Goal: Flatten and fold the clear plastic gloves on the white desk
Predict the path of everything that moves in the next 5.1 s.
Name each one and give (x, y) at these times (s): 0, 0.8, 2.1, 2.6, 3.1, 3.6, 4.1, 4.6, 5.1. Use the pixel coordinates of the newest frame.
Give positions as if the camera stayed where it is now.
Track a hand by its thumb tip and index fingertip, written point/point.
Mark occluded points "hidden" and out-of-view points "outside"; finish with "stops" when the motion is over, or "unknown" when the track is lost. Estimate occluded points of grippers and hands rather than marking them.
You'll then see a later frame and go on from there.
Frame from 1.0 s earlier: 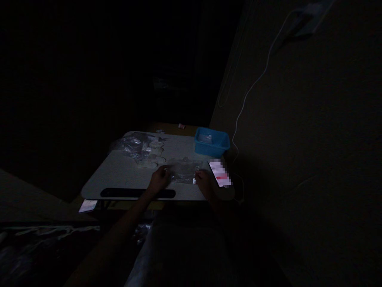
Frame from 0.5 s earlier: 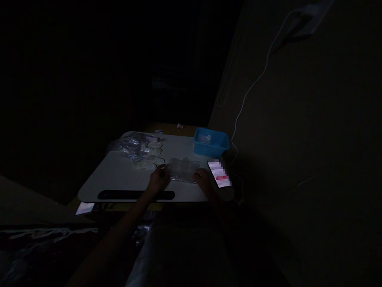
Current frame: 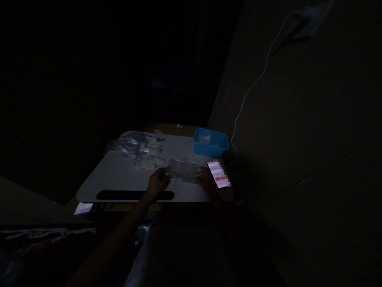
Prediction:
left hand: (168, 176)/(167, 170) (168, 175)/(167, 170) (167, 177)/(169, 168) (170, 178)/(169, 168) (174, 181)/(173, 166) (174, 182)/(175, 165) (164, 178)/(163, 168) (163, 181)/(169, 173) (168, 176)/(171, 167)
right hand: (197, 179)/(198, 168) (204, 179)/(204, 177) (197, 183)/(197, 177) (196, 183)/(196, 177) stops

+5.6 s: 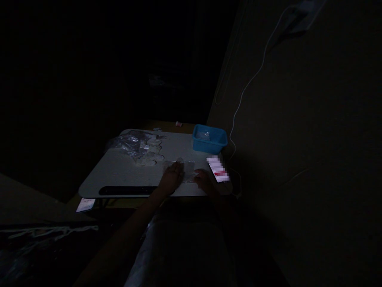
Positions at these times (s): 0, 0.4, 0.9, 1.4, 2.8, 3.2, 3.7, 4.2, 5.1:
clear plastic glove: (184, 171) (182, 171) (181, 171) (176, 167) (179, 171) stops
left hand: (182, 174)/(183, 165) (175, 174)/(172, 164) (172, 175)/(170, 166) stops
right hand: (195, 179)/(192, 172) (195, 179)/(193, 172) (197, 177)/(195, 172) (171, 179)/(172, 169) (184, 178)/(188, 168) stops

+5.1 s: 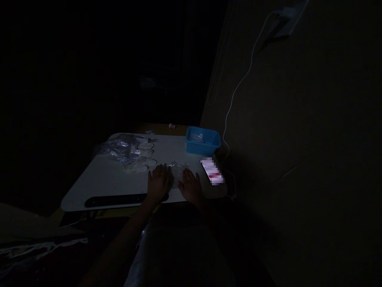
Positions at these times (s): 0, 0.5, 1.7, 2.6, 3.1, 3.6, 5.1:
left hand: (169, 175)/(168, 166) (180, 181)/(178, 173) (166, 179)/(162, 169) (167, 179)/(163, 169) (163, 178)/(160, 169) (177, 175)/(177, 168) (167, 174)/(164, 165)
right hand: (178, 182)/(183, 171) (180, 182)/(182, 171) (182, 174)/(184, 165) stops

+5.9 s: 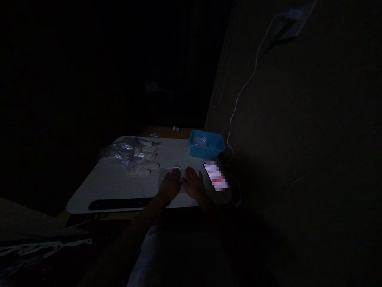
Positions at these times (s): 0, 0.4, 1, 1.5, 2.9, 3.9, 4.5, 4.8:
clear plastic glove: (180, 176) (176, 180) (170, 179) (176, 179) (177, 179) (172, 179) (177, 179) (178, 180)
left hand: (180, 182)/(181, 173) (168, 180)/(166, 171) (167, 181)/(167, 171) (168, 180)/(167, 171) (169, 181)/(167, 172) (168, 181)/(166, 171) (167, 180)/(165, 172) (169, 179)/(171, 171)
right hand: (183, 179)/(184, 170) (182, 179)/(184, 170) (170, 180)/(172, 169) (183, 179)/(185, 170) unknown

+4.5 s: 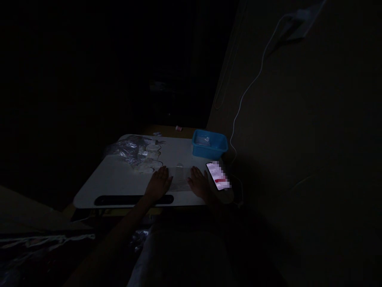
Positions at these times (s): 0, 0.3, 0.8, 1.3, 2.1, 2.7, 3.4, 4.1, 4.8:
clear plastic glove: (180, 178) (181, 178) (186, 177) (180, 178) (180, 178) (181, 175) (182, 172) (189, 168) (183, 176)
left hand: (170, 178)/(169, 171) (172, 177)/(174, 169) (184, 182)/(182, 172) (171, 180)/(167, 170) (171, 181)/(168, 171) (178, 191)/(186, 184) (185, 184)/(188, 181) (179, 167)/(177, 169) (174, 177)/(176, 175)
right hand: (188, 178)/(190, 169) (188, 178)/(190, 169) (188, 178)/(190, 169) (193, 175)/(192, 168) (190, 179)/(192, 169) (195, 176)/(195, 167) (198, 175)/(197, 166) (205, 166)/(192, 171) (193, 174)/(192, 175)

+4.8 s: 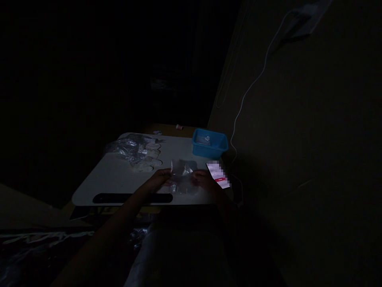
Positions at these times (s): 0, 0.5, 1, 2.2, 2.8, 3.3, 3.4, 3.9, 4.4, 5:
clear plastic glove: (183, 175) (182, 179) (182, 179) (180, 180) (172, 182) (178, 180) (178, 180) (171, 182) (178, 180) (176, 180)
left hand: (174, 177)/(175, 174) (170, 173)/(172, 174) (169, 184)/(173, 176) (167, 188)/(167, 177) stops
right hand: (193, 174)/(192, 175) (198, 171)/(196, 167) (194, 174)/(196, 166) (196, 180)/(193, 173) (171, 188)/(171, 176) (187, 178)/(188, 169) (188, 176)/(190, 168) (173, 185)/(172, 175) (188, 178)/(188, 169) (182, 180)/(184, 171)

